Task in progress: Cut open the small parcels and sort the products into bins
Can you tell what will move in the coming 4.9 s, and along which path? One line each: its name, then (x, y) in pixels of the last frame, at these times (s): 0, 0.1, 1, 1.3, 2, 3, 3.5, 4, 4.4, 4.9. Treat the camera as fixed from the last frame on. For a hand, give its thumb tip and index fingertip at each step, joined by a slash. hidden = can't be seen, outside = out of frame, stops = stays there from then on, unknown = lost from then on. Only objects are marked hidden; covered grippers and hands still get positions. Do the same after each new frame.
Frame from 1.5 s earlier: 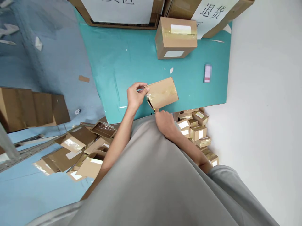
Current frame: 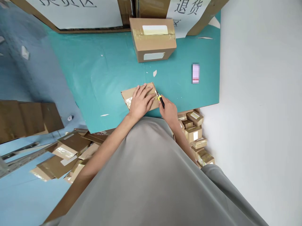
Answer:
small cardboard parcel: (142, 98) (141, 98) (141, 98) (132, 103) (135, 103) (139, 105) (140, 106) (140, 104) (142, 104) (132, 109)
yellow and black utility knife: (161, 100) (161, 101) (162, 108) (167, 106) (160, 99) (137, 112) (130, 110) (144, 105) (168, 102) (163, 107)
left hand: (155, 98)/(157, 96) (156, 98)/(157, 96) (156, 98)/(158, 94) (145, 104)/(146, 97) (118, 113)/(117, 108) (123, 112)/(121, 107) (124, 112)/(123, 106) (123, 111)/(121, 105) (123, 111)/(121, 106) (109, 113)/(105, 110)
right hand: (161, 102)/(160, 95) (161, 102)/(160, 95) (163, 111)/(164, 107) (164, 106)/(163, 104) (156, 98)/(158, 103) (135, 112)/(136, 106) (133, 110)/(132, 108) (146, 106)/(146, 106) (170, 104)/(168, 103) (155, 104)/(157, 106)

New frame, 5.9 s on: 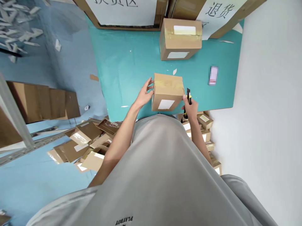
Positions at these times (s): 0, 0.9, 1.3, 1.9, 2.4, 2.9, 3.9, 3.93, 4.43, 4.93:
small cardboard parcel: (168, 92) (164, 98) (163, 97) (164, 98) (165, 97) (166, 98) (165, 98) (165, 99) (166, 97) (168, 98)
yellow and black utility knife: (189, 100) (167, 103) (157, 105) (155, 110) (152, 108) (185, 108) (181, 103) (182, 103) (184, 102) (194, 102)
left hand: (156, 89)/(153, 76) (152, 90)/(152, 87) (152, 90)/(151, 87) (152, 90)/(152, 88) (152, 89)/(152, 88) (170, 95)/(169, 90) (177, 100)/(178, 96) (177, 100)/(178, 97) (177, 98)/(177, 95) (173, 97)/(171, 91)

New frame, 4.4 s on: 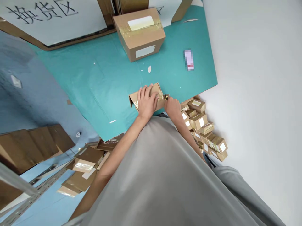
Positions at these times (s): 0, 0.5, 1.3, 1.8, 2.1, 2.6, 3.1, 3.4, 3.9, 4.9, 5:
small cardboard parcel: (147, 99) (151, 99) (136, 103) (141, 100) (142, 100) (142, 101) (144, 105) (143, 104) stops
yellow and black utility knife: (167, 97) (176, 94) (174, 92) stops
left hand: (158, 96)/(158, 93) (154, 97)/(150, 91) (115, 107)/(112, 108) (125, 106)/(124, 106) (127, 108)/(126, 109) (127, 111)/(123, 108) (139, 116)/(121, 106) (133, 107)/(116, 98) (121, 104)/(122, 99) (140, 115)/(135, 101) (135, 118)/(127, 104)
right hand: (168, 102)/(166, 103) (174, 94)/(174, 90) (152, 93)/(151, 94) (158, 93)/(157, 91) (156, 91)/(155, 88) (156, 94)/(153, 83) (152, 92)/(148, 87) (152, 89)/(147, 86) (156, 90)/(148, 87) (153, 98)/(152, 86) (159, 96)/(157, 86)

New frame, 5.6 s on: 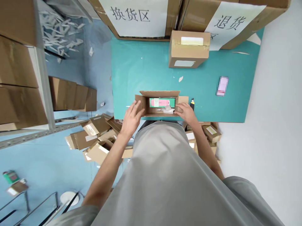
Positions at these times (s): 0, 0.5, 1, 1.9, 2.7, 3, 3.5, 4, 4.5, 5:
green and pink product box: (162, 103) (162, 105) (162, 105) (158, 92) (157, 91) (156, 94) (159, 92) (150, 94) (153, 95) (165, 96)
left hand: (143, 115)/(146, 108) (152, 112)/(153, 104) (154, 112)/(155, 102) (146, 107)/(143, 93) (150, 113)/(145, 93) unknown
right hand: (174, 112)/(173, 106) (168, 113)/(167, 105) (170, 103)/(168, 100) (179, 90)/(179, 83) (165, 86)/(165, 71) (169, 69)/(169, 64) (168, 70)/(170, 65) (158, 75)/(162, 69) (162, 81)/(163, 75) (173, 78)/(174, 70)

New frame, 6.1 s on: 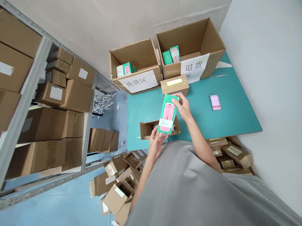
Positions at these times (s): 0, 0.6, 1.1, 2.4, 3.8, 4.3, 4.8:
green and pink product box: (168, 114) (161, 115) (166, 117) (165, 115) (160, 117) (154, 128) (166, 116)
left hand: (162, 132)/(159, 127) (165, 131)/(153, 127) (163, 133)/(160, 126) (163, 132)/(161, 127) (152, 130)/(158, 130) unknown
right hand: (172, 98)/(172, 97) (166, 102)/(166, 99) (165, 104)/(167, 98) (167, 102)/(169, 97) (166, 103)/(166, 101) (160, 140)/(158, 140) (168, 127)/(168, 119)

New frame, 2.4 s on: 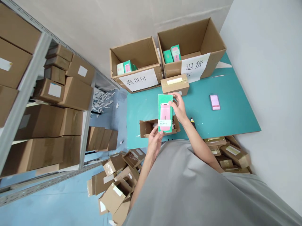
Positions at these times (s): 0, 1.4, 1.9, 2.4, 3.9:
green and pink product box: (165, 113) (160, 115) (154, 126) (166, 114) (153, 77)
left hand: (163, 130)/(160, 125) (152, 128)/(158, 128) unknown
right hand: (167, 100)/(169, 95) (166, 100)/(167, 99) (159, 138)/(158, 137) (168, 124)/(168, 116) (153, 79)/(154, 73)

